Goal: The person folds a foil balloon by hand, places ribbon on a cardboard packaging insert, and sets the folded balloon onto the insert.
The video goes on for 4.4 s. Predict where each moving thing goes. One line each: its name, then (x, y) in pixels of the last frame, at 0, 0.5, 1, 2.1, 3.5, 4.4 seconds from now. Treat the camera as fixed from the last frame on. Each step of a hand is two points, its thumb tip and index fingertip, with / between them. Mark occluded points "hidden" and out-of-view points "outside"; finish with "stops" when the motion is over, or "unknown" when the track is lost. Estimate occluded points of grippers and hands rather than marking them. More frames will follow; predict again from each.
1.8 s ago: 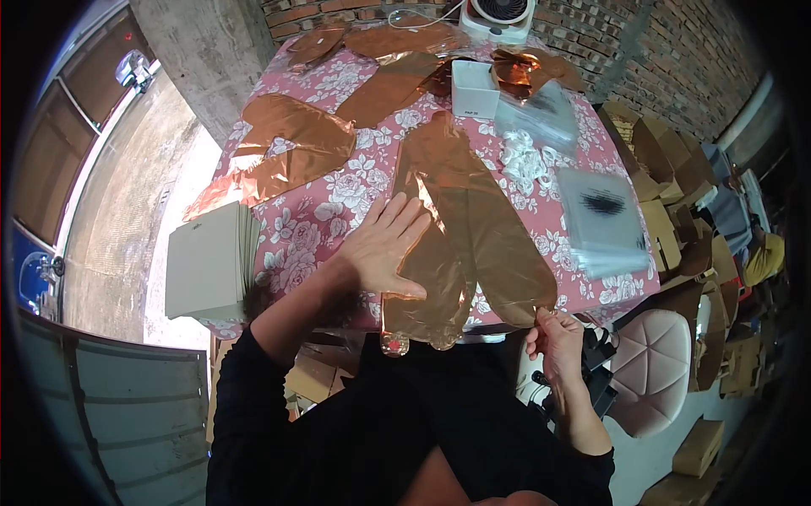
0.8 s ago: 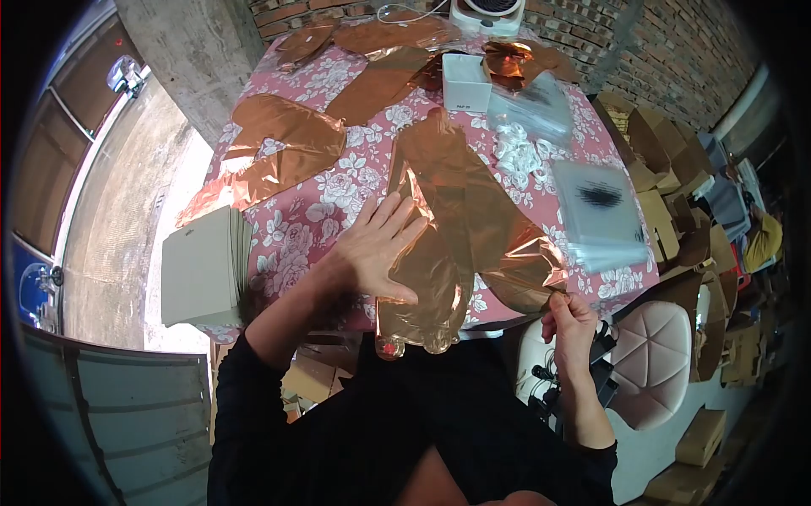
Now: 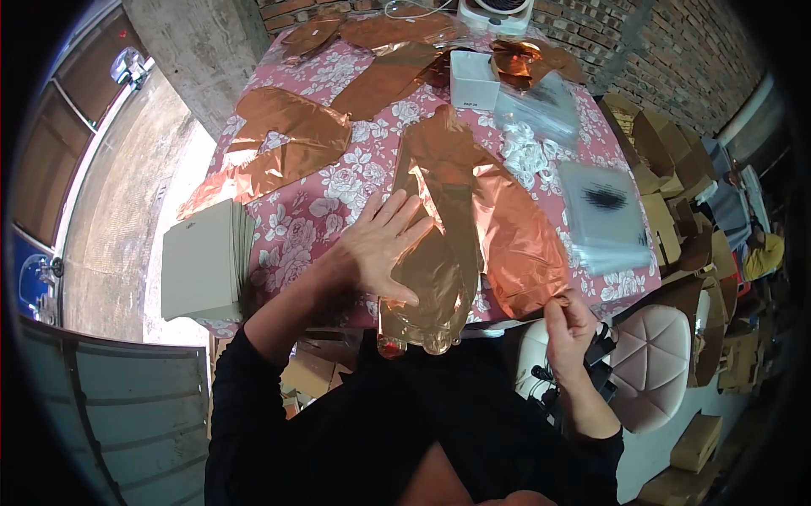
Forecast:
copper foil balloon with red valve: (459, 230) (432, 229) (433, 227) (431, 229) (426, 230) (432, 224)
left hand: (409, 297)/(429, 217) (410, 295)/(423, 216) (406, 293)/(426, 216) (408, 285)/(420, 220) (367, 235)/(401, 201) (379, 251)/(402, 236)
right hand: (549, 303)/(547, 311) (430, 309)/(432, 299) (466, 205)/(473, 163) (462, 258)/(471, 201) (448, 282)/(442, 225) (437, 164)/(458, 128)

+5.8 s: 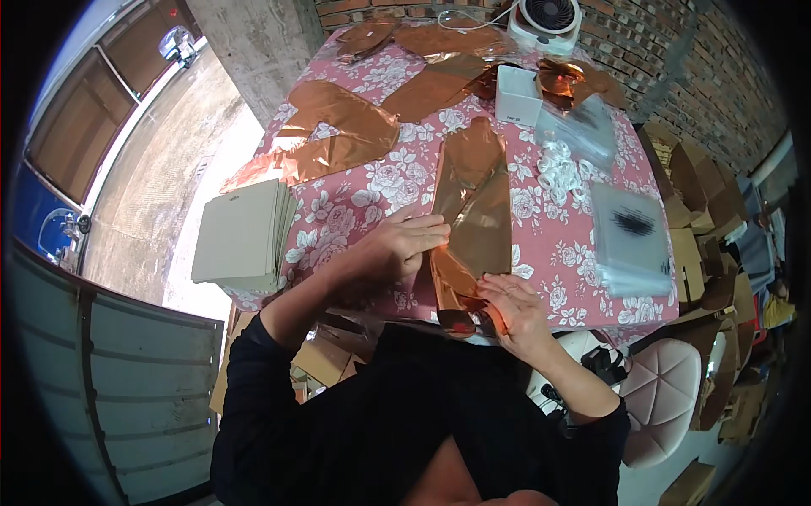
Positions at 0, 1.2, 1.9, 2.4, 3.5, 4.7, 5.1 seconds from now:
copper foil balloon with red valve: (473, 230) (457, 250) (463, 205) (460, 201) (455, 224) (464, 243) (493, 307)
left hand: (416, 252)/(447, 239) (416, 292)/(417, 277) (425, 234)/(416, 247) (424, 227)/(413, 239) (416, 248)/(402, 258) (456, 293)/(457, 240) (461, 348)/(467, 309)
right hand: (483, 314)/(484, 293) (491, 298)/(487, 288) (494, 249)/(497, 243) (498, 250)/(507, 222) (494, 268)/(500, 232) (502, 338)/(498, 348) (504, 340)/(491, 339)

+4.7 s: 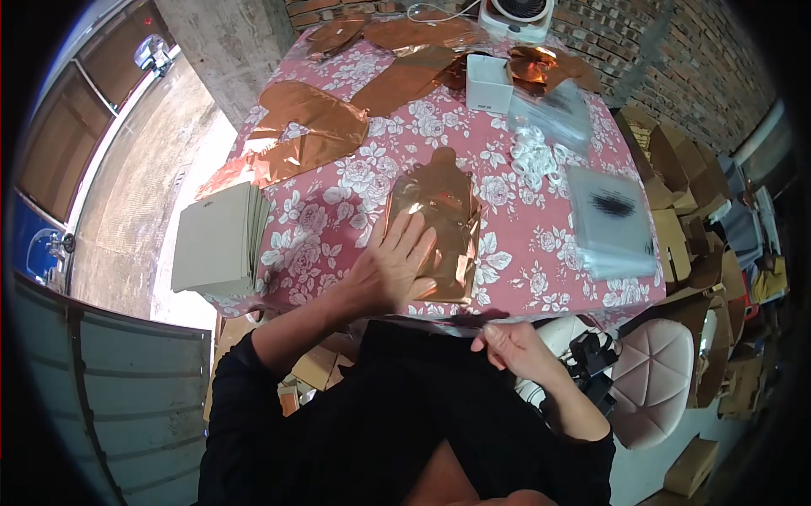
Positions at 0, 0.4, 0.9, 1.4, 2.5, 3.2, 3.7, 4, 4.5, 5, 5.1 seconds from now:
copper foil balloon with red valve: (437, 234) (471, 297) (465, 309) (458, 314) (453, 318) (451, 323) (449, 325) (447, 327) stops
left hand: (432, 285)/(430, 231) (441, 340)/(443, 301) (409, 332)/(415, 328) (413, 325)/(412, 327) (408, 327)/(408, 332) (392, 326)/(397, 326) (409, 335)/(409, 331) (411, 330)/(417, 340) (410, 330)/(411, 338) (410, 335)/(408, 346) (412, 334)/(412, 344)
right hand: (482, 328)/(480, 338) (485, 330)/(472, 329) (491, 339)/(485, 333) (481, 345)/(472, 338) (474, 347)/(463, 342) (474, 346)/(463, 347) (473, 350)/(459, 348) (507, 331)/(480, 339) (491, 337)/(476, 347) (493, 330)/(477, 339) (504, 329)/(483, 337)

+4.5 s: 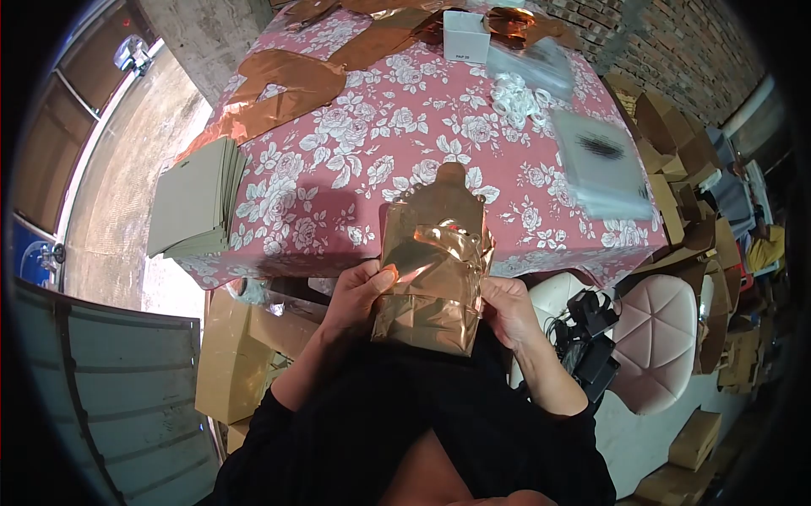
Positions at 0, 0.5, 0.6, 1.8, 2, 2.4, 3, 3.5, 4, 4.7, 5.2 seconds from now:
left hand: (392, 270)/(394, 279) (393, 278)/(391, 289) (396, 275)/(396, 287) (397, 282)/(397, 296) (398, 280)/(400, 296) (397, 281)/(398, 297) (398, 279)/(398, 296) (397, 281)/(401, 294) (395, 278)/(395, 296) (393, 277)/(400, 292) (386, 277)/(395, 289)
right hand: (484, 277)/(468, 290) (486, 269)/(468, 281) (498, 264)/(475, 276) (489, 253)/(482, 281) (492, 259)/(488, 283) (493, 251)/(479, 270) (486, 280)/(479, 292) (478, 276)/(490, 296) (494, 274)/(472, 284) (465, 286)/(456, 288) (460, 286)/(462, 302)

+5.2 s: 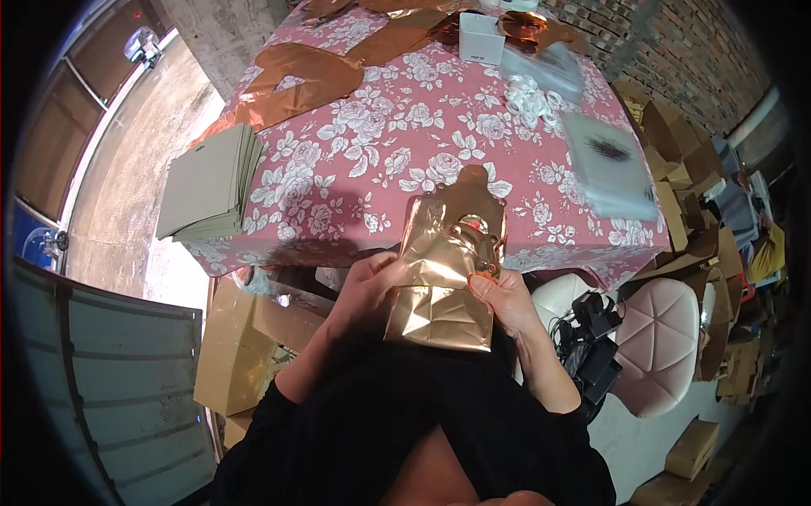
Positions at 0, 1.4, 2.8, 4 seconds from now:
copper foil balloon with red valve: (450, 263) (453, 271) (448, 268) (440, 317)
right hand: (472, 276)/(474, 292) (511, 256)/(499, 274) (479, 279)/(472, 287) (484, 302)/(480, 302)

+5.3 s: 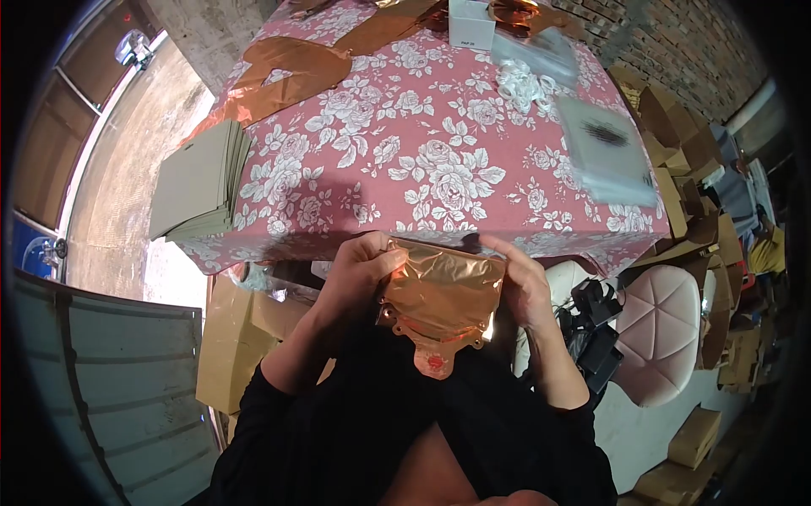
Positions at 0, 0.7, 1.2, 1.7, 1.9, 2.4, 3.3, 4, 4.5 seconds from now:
copper foil balloon with red valve: (441, 295) (448, 296) (455, 206) (441, 141) (432, 126) (429, 138) (427, 142) (421, 128) (442, 148)
left hand: (403, 255)/(395, 272) (409, 246)/(412, 248) (410, 195)/(433, 175) (412, 135)/(425, 140) (409, 127)/(422, 129) (410, 140)/(420, 138) (417, 145)/(426, 147) (394, 115)/(406, 127) (387, 143)/(387, 147)
right hand: (508, 259)/(484, 240) (492, 245)/(484, 263) (501, 163)/(496, 186) (497, 116)/(488, 115) (486, 155)/(478, 121) (463, 185)/(451, 157) (448, 153)/(457, 133) (466, 151)/(458, 122) (470, 130)/(466, 142)

